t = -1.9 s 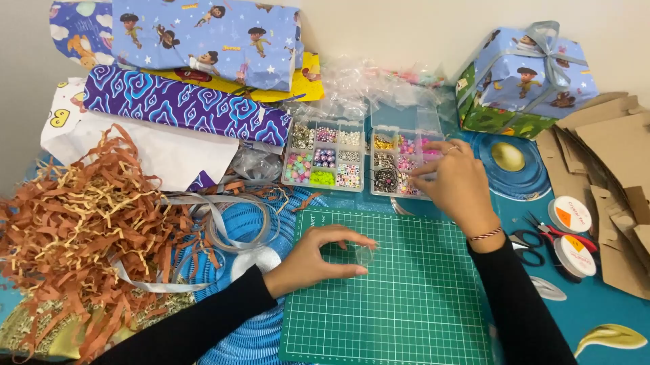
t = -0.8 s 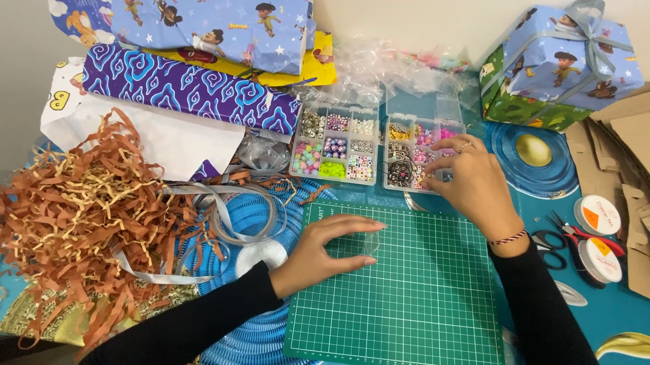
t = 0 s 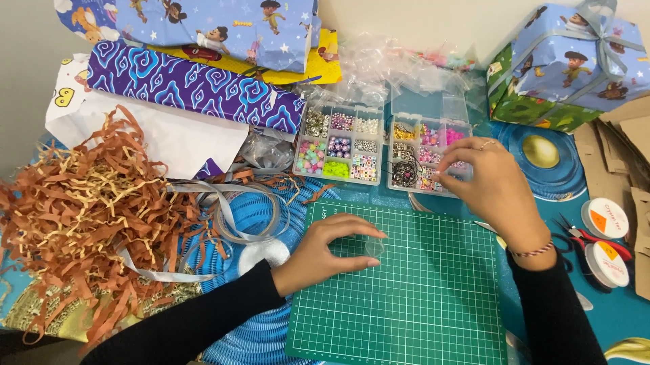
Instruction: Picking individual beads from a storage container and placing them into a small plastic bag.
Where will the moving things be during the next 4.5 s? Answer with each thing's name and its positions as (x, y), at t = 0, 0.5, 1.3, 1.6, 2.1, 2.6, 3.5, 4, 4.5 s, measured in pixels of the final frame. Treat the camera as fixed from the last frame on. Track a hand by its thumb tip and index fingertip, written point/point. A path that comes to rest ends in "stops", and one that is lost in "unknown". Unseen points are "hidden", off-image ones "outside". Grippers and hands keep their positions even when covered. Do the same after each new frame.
small clear plastic bag: (374, 248) (373, 245) (372, 245) (371, 245) (372, 246) (373, 249) (375, 247) (374, 262) (369, 262)
small white bead: (437, 173) (385, 231) (380, 231) (376, 235) hidden hidden hidden hidden hidden
left hand: (377, 264)/(383, 238) (376, 264)/(380, 233) (375, 263)/(378, 231) (376, 263)/(377, 232) (374, 264)/(380, 236) (379, 268)/(381, 233) (374, 253)/(382, 232) (376, 266)/(386, 247) (370, 284)/(386, 254)
right hand: (441, 177)/(440, 175) (382, 240)/(383, 233) (379, 238)/(372, 232) (380, 240)/(367, 234) (437, 183)/(430, 183) (436, 185)/(436, 183) (378, 237)/(377, 238) (378, 263)/(373, 262) (421, 191)/(414, 185)

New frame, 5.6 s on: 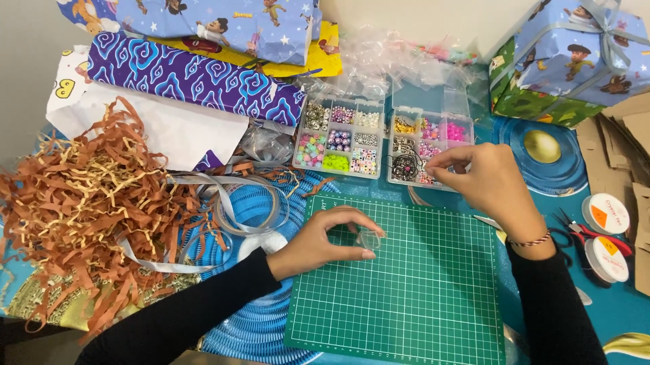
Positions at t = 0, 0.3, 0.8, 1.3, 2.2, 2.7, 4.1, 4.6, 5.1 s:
small white bead: hidden hidden hidden hidden hidden hidden (402, 194) (373, 222) hidden
left hand: (374, 261)/(379, 232) (371, 254)/(378, 231) (374, 260)/(380, 226) (372, 249)/(379, 226) (371, 247)/(378, 221) (372, 254)/(376, 224) (370, 249)/(377, 224) (369, 247)/(373, 217) (370, 246)/(378, 221)
right hand: (437, 170)/(432, 165) (438, 181)/(440, 176) (430, 179)/(431, 172) (430, 172)/(427, 172) (380, 221)/(369, 219) (432, 176)/(423, 170) (400, 199)/(402, 200) (376, 228)/(363, 220) (445, 174)/(439, 171)

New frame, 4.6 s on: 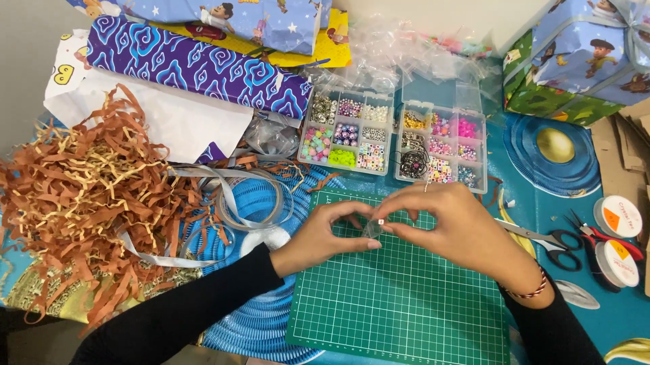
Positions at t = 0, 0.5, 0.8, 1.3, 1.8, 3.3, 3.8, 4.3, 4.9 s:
right hand: (384, 228)/(371, 218) (456, 172)/(450, 169) (452, 180)/(446, 169) (440, 178)/(439, 166) (447, 172)/(446, 168) (435, 177)/(436, 176) (442, 167)/(442, 166) (435, 177)/(432, 164) (439, 172)/(434, 162)

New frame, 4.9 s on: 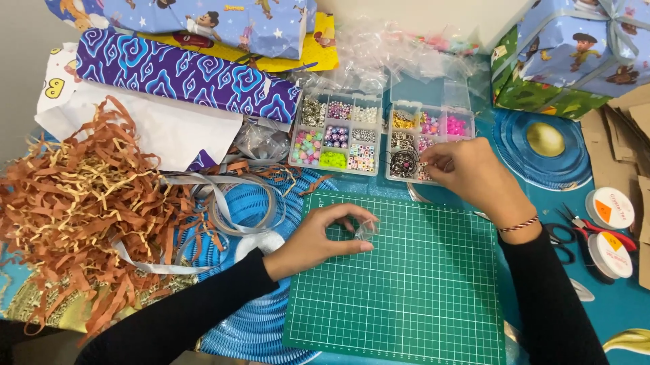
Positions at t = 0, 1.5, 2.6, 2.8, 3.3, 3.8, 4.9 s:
left hand: (369, 251)/(371, 221) (370, 233)/(379, 228) (367, 257)/(377, 219) (367, 261)/(374, 224) (371, 258)/(379, 230) (365, 247)/(370, 223) (367, 247)/(374, 216)
right hand: (429, 171)/(424, 161) (366, 217)/(367, 211) (382, 238)/(362, 243) (385, 238)/(374, 250) (407, 201)/(396, 203) (418, 182)/(421, 170) (428, 177)/(420, 174)

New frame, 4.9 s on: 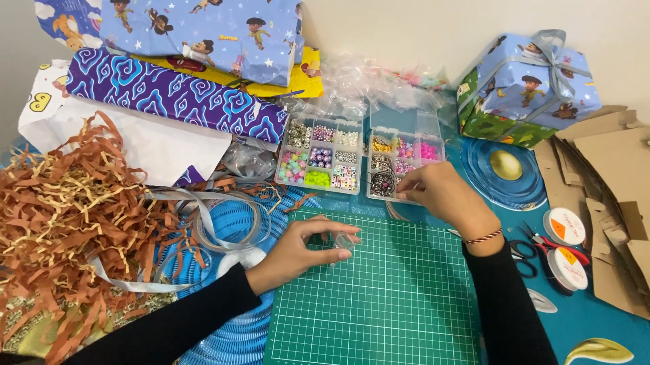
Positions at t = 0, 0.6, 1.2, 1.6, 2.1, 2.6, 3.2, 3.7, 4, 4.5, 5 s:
right hand: (405, 196)/(397, 193) (409, 197)/(403, 194) (361, 235)/(354, 230) (356, 240)/(350, 240) (421, 182)/(416, 185) (416, 193)/(409, 185) (413, 186)/(410, 180) (362, 244)/(349, 243) (373, 219)/(360, 217) (403, 195)/(400, 191) (411, 193)/(403, 190)

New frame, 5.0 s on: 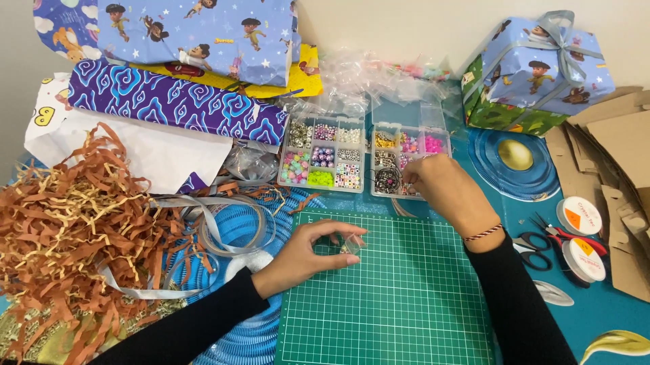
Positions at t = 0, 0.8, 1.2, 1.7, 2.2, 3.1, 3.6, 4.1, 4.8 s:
right hand: (417, 188)/(409, 185) (362, 244)/(354, 241) (376, 209)/(363, 205) (419, 190)/(414, 182) (422, 189)/(418, 183) (371, 233)/(361, 225) (363, 229)/(352, 225) (411, 191)/(409, 186) (367, 239)/(354, 239)

